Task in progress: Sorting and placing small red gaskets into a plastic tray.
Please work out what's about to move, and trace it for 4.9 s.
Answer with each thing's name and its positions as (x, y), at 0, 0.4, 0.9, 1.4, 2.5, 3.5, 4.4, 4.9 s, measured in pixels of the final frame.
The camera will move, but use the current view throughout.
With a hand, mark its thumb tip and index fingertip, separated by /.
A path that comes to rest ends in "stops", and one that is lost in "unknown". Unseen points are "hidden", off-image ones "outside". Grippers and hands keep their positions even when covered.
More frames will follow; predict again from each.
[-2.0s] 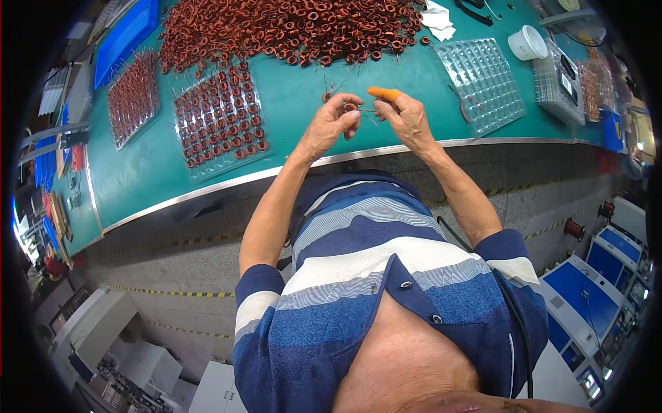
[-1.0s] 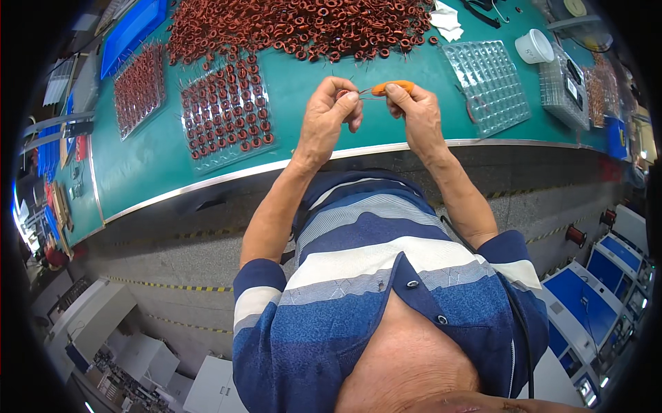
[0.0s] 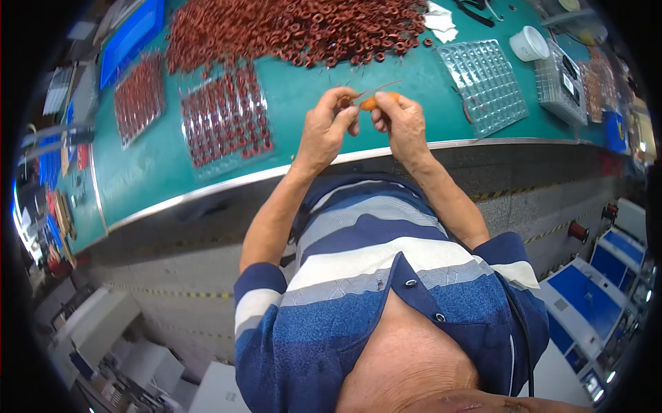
red ring coil with wire leads: (343, 102) (359, 109) (368, 104) (358, 104) (363, 113) (364, 95) (365, 110) (340, 119)
left hand: (353, 108)/(355, 98) (343, 98)/(354, 114) (363, 111)/(366, 116) (351, 104)/(352, 102) (359, 125)/(361, 112) (362, 95)/(371, 92) (362, 107)/(368, 108) (345, 116)/(351, 117)
right hand: (378, 97)/(367, 109) (376, 103)/(377, 96) (385, 105)/(377, 104) (392, 99)/(381, 105) (370, 113)/(370, 119) (386, 90)/(373, 86) (374, 100)/(370, 101) (381, 96)/(363, 103)

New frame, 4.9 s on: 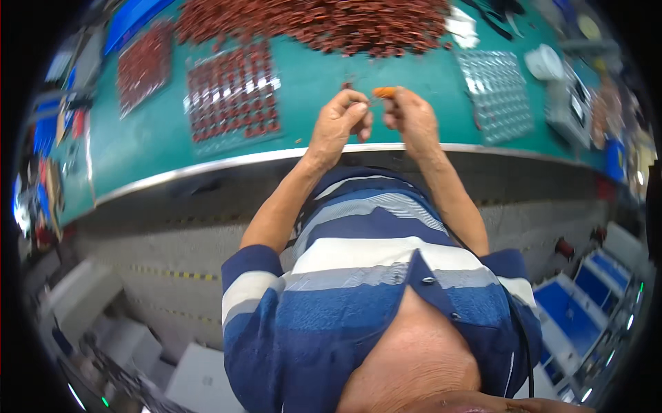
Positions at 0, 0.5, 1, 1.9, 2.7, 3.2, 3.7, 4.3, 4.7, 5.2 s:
red ring coil with wire leads: (357, 105) (227, 137) (240, 134) stops
red ring coil with wire leads: (346, 86) (346, 86) (346, 86) (337, 103) (315, 109) (332, 129) (310, 143) (318, 165) (322, 167) (313, 166)
left hand: (362, 103)/(367, 105) (230, 132)/(226, 130) (232, 129)/(228, 128) unknown
right hand: (400, 89)/(380, 93) (425, 107)/(411, 111) (383, 93)/(381, 83) (343, 108)/(344, 101) (325, 115)/(326, 104) (338, 139)/(341, 127) (317, 158)/(320, 139) (325, 185)/(338, 138) (338, 165)/(337, 153) (325, 180)/(325, 169)

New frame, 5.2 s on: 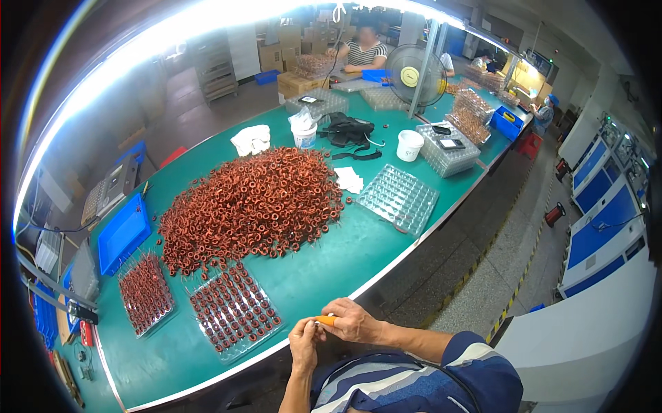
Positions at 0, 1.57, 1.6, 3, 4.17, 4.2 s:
left hand: (311, 320)/(317, 316) (317, 330)/(321, 321) (319, 330)/(321, 321) (313, 326)/(320, 322) (319, 335)/(310, 325) (319, 335)/(310, 324)
right hand: (327, 327)/(322, 320) (324, 310)/(324, 314) (324, 310)/(324, 314) (324, 309)/(320, 304) (317, 318)/(318, 322) (317, 318)/(317, 322)

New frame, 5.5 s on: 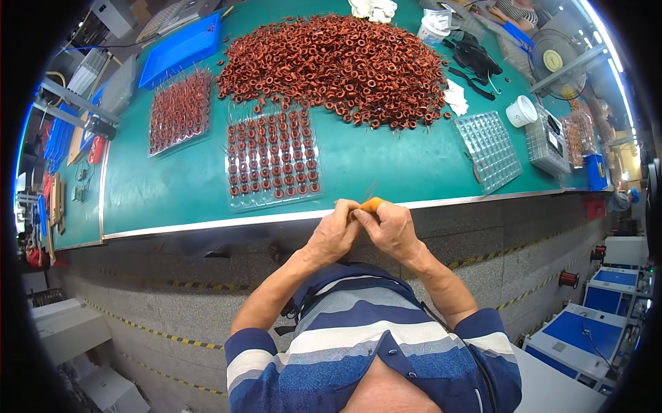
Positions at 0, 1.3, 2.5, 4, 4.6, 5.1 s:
red ring coil with wire leads: (353, 215) (326, 207) (360, 198) (346, 202) (371, 210) (374, 216)
left hand: (360, 218)/(356, 206) (333, 211)/(334, 200) (365, 201)/(362, 199) (354, 209)/(355, 194) (374, 222)/(377, 203) (382, 227)/(382, 208)
right hand: (359, 213)/(366, 211) (363, 205)/(367, 195) (374, 201)/(369, 199) (399, 200)/(394, 190) (393, 221)/(391, 207) (396, 221)/(397, 205)

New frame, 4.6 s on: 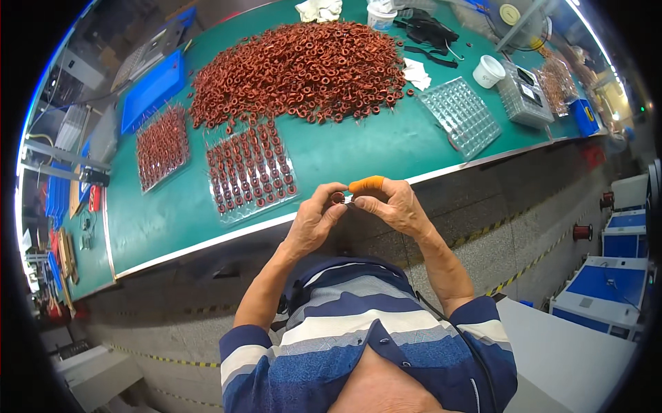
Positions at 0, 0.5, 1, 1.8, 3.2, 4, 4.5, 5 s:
red ring coil with wire leads: (337, 197) (336, 202) (334, 199) (332, 201) (250, 205) stops
left hand: (343, 207)/(342, 190) (348, 210)/(345, 193) (345, 203)/(342, 190) (342, 202)/(344, 197) (258, 208)/(257, 206) (231, 244)/(232, 242) (233, 237)/(234, 235) (294, 157)/(295, 152)
right hand: (357, 202)/(355, 190) (360, 202)/(358, 186) (356, 202)/(351, 200) (354, 195)/(354, 182) (305, 191)/(301, 192) (361, 97)/(369, 105) (364, 96)/(366, 98) (356, 103)/(354, 108)

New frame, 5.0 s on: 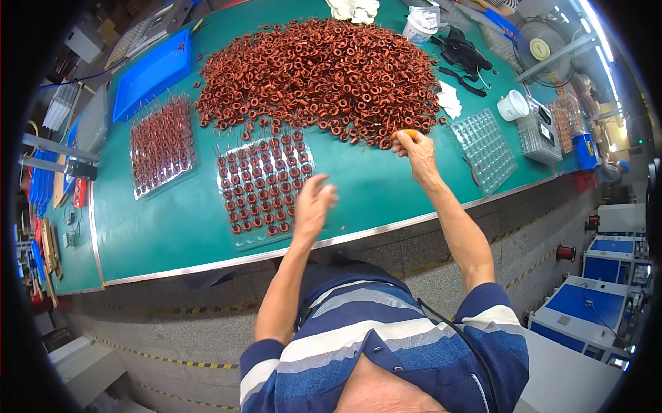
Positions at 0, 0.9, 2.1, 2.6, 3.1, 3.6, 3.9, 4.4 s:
red ring coil with wire leads: (395, 137) (353, 174) (353, 199) (345, 201) (347, 201) (348, 218) (346, 215) (347, 221)
red ring coil with wire leads: (385, 144) hidden (391, 162) stops
left hand: (329, 185)/(327, 177) (350, 168)/(355, 168) (361, 203)/(362, 193) (353, 203)/(355, 195) (353, 206)/(352, 194) (356, 218)/(357, 212) (354, 215)/(357, 212) (355, 221)/(357, 216)
right hand: (400, 132)/(395, 135) (375, 170)/(383, 144) (375, 202)/(378, 196) (374, 195)/(368, 194) (380, 197)/(370, 204) (372, 201)/(365, 203) (372, 207)/(366, 203) (366, 210)/(362, 208)

